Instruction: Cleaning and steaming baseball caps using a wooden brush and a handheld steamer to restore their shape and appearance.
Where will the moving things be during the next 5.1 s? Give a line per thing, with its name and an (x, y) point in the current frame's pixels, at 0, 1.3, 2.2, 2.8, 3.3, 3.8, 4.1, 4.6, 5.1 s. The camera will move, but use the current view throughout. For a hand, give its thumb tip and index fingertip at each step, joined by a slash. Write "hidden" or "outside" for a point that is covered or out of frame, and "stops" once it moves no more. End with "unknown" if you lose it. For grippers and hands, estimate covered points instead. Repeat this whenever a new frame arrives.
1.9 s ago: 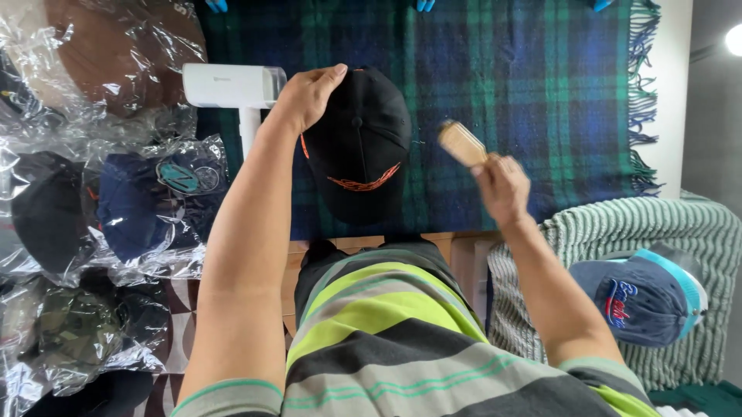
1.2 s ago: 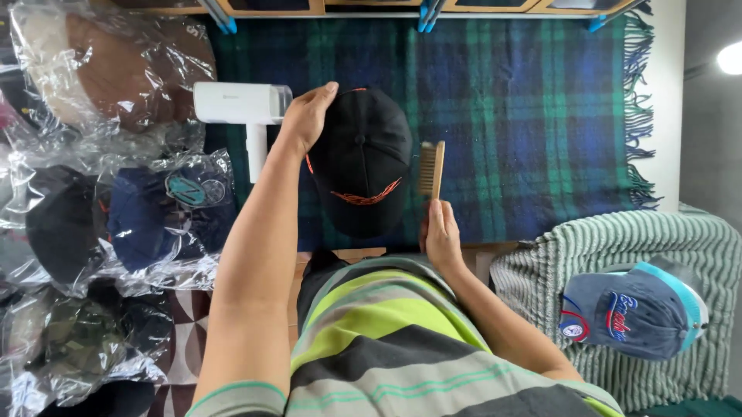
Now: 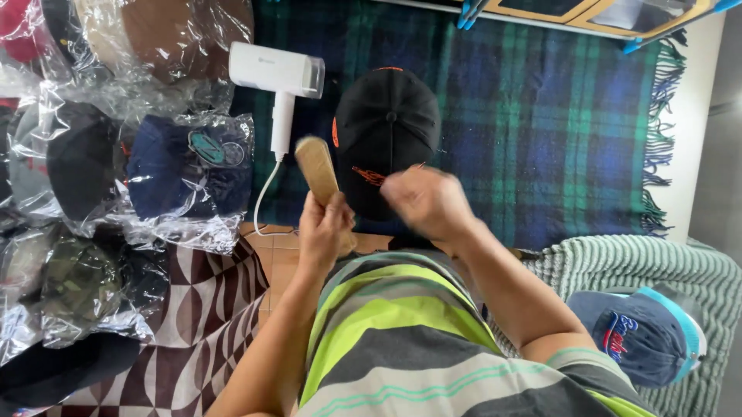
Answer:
wooden brush: (320, 176) (343, 180) (332, 164) (338, 187) (381, 209) (390, 179) (383, 149) (364, 142) (323, 169)
left hand: (339, 194)/(339, 191) (330, 187)/(324, 170) (325, 177)/(314, 161) (330, 197)/(322, 189) (372, 219)/(352, 217) (381, 197)/(355, 195) (378, 169)/(357, 186) (359, 165)/(342, 181) (315, 175)/(324, 197)
right hand: (385, 187)/(397, 194) (381, 92)/(377, 72) (383, 90)/(380, 71) (382, 89)/(380, 71) (382, 88)/(380, 70) (387, 87)/(381, 71) (385, 83)/(381, 68) (400, 73)/(396, 69) (403, 73)/(399, 69)

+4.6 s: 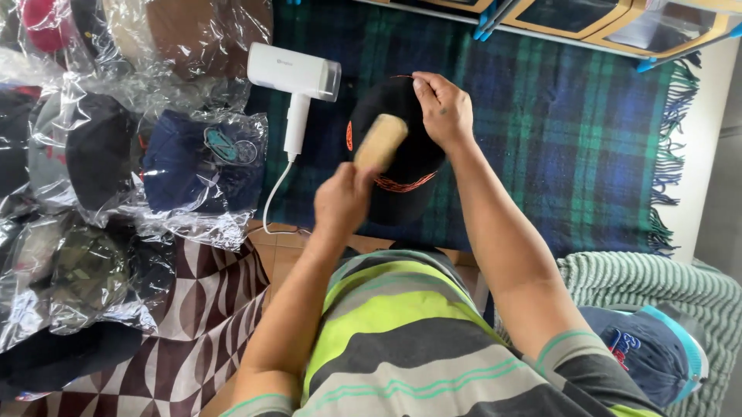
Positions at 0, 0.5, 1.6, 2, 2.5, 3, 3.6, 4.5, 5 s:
wooden brush: (378, 147) (334, 171) (403, 205) (271, 180) (383, 188) (422, 209) (470, 211) (486, 149) (464, 163)
left hand: (372, 169)/(354, 184) (326, 176)/(334, 199) (393, 218)/(369, 217) (276, 204)/(275, 220) (379, 212)/(388, 216) (401, 100)/(408, 81) (398, 90)/(407, 77) (397, 81)/(408, 70) (371, 65)/(376, 55)
right hand: (418, 80)/(414, 76) (420, 81)/(417, 76) (420, 82)/(416, 78) (430, 85)/(426, 80) (394, 234)/(390, 201) (443, 220)/(453, 222) (483, 226)/(487, 225) (492, 175)/(489, 192) (470, 193)/(468, 198)

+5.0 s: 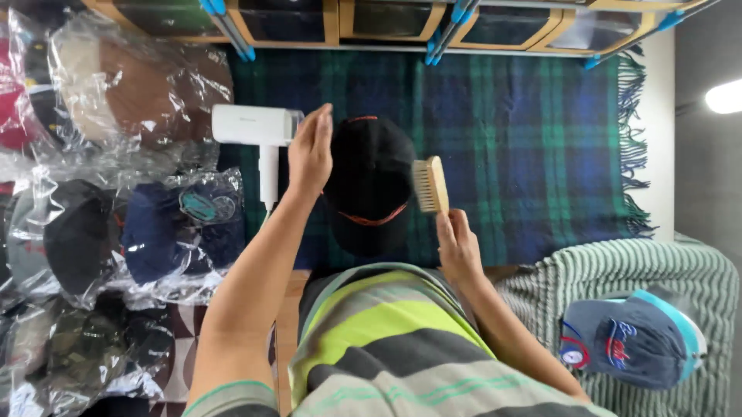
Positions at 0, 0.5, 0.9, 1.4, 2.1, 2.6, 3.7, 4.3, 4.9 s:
wooden brush: (432, 188) (381, 191) (422, 133) (407, 133) (422, 165) (417, 147) (429, 192) (413, 168) (388, 159)
left hand: (323, 117)/(328, 105) (365, 199)/(327, 171) (370, 193)/(330, 161) (367, 193)/(340, 166) (367, 189)/(343, 158) (356, 175)/(345, 144) stops
right hand: (442, 216)/(442, 219) (404, 219)/(407, 193) (440, 159)/(439, 141) (428, 139)/(426, 160) (438, 177)/(433, 167) (428, 158)/(427, 153) (435, 216)/(438, 201) (425, 207)/(431, 183) (417, 189)/(410, 165)

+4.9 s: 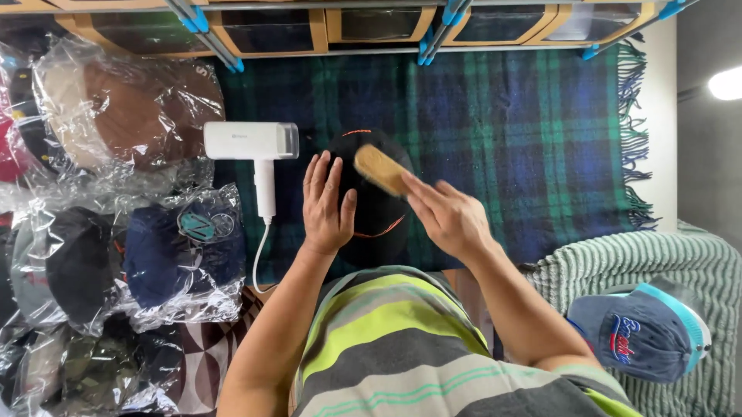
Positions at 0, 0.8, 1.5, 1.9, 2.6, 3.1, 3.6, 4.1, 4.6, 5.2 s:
wooden brush: (384, 171) (432, 171) (413, 161) (400, 162) (365, 149) (397, 128) (372, 139) (340, 136) (331, 133) (329, 150)
left hand: (353, 190)/(338, 159) (351, 189)/(338, 158) (349, 191)/(337, 161) (407, 224)/(390, 187) (346, 163)/(338, 140) (387, 122)/(370, 129) (345, 148)/(347, 133) (317, 149)/(317, 134) (318, 129)/(310, 132) (306, 173)/(300, 154)
right hand: (414, 200)/(406, 177) (439, 196)/(437, 186) (427, 175)/(424, 161) (417, 210)/(424, 196) (349, 230)/(346, 225) (347, 222)/(342, 220) (349, 222)/(344, 220) (345, 223)/(342, 221) (349, 222)/(346, 220) (375, 188)/(378, 169)

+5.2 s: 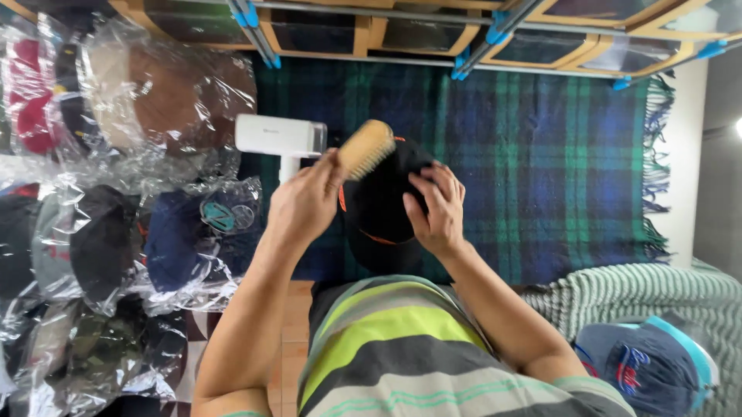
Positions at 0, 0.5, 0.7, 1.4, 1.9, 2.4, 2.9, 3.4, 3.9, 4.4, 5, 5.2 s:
wooden brush: (363, 152) (378, 150) (368, 147) (325, 216) (339, 173) (367, 167) (337, 172) (334, 209) (327, 242) (315, 246) (388, 285) (345, 309)
left hand: (339, 173)/(334, 152) (348, 159)/(346, 150) (349, 134)/(346, 141) (326, 219)/(325, 207) (329, 174)/(323, 163) (346, 166)/(336, 145) (321, 171)/(309, 171) (321, 206)/(313, 192) (322, 237)/(323, 232) (315, 246)/(318, 246) (316, 217)/(321, 200) (335, 160)/(344, 139)
right hand: (405, 194)/(410, 175) (427, 157)/(421, 145) (429, 153)/(421, 147) (413, 156)/(415, 136) (424, 155)/(419, 138) (436, 155)/(431, 144) (443, 161)/(432, 156) (430, 159)/(426, 143) (430, 157)/(424, 142) (430, 172)/(437, 180) (407, 230)/(415, 217) (370, 291)/(369, 266)

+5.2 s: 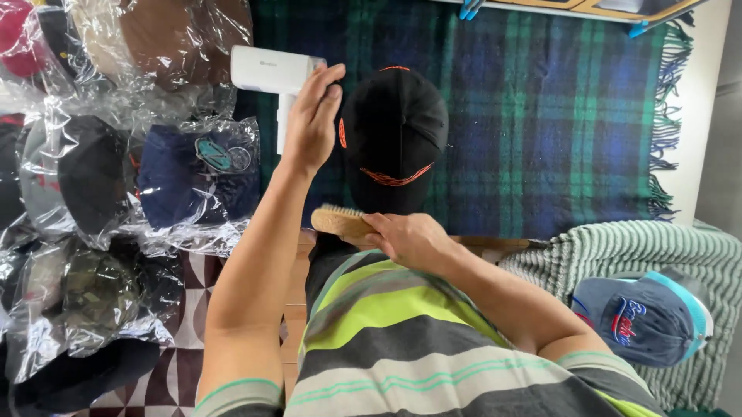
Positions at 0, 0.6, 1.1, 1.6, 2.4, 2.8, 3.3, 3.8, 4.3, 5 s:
wooden brush: (345, 225) (441, 212) (439, 154) (497, 129) (477, 139) (477, 139) (477, 139) (477, 139) (477, 139) (468, 148)
black cap with orange embroidery: (393, 139) (393, 139) (393, 139) (393, 139) (393, 141) (405, 52) (401, 34) (405, 76) (392, 159) (391, 167)
left hand: (334, 90)/(344, 70) (383, 94)/(387, 73) (384, 93)/(390, 70) (352, 83)/(354, 80) (335, 122)/(344, 111) (344, 28)/(348, 23) (345, 32)/(346, 37) (328, 79)/(333, 83) (353, 227)/(349, 171) (331, 172)/(328, 169)
right hand: (370, 238)/(368, 215) (449, 233)/(459, 227) (443, 186)/(440, 186) (478, 173)/(488, 152) (449, 115)/(419, 125) (461, 34)/(443, 37) (457, 10)/(443, 25) (478, 61)/(458, 60) (428, 128)/(416, 124) (470, 178)/(485, 173)

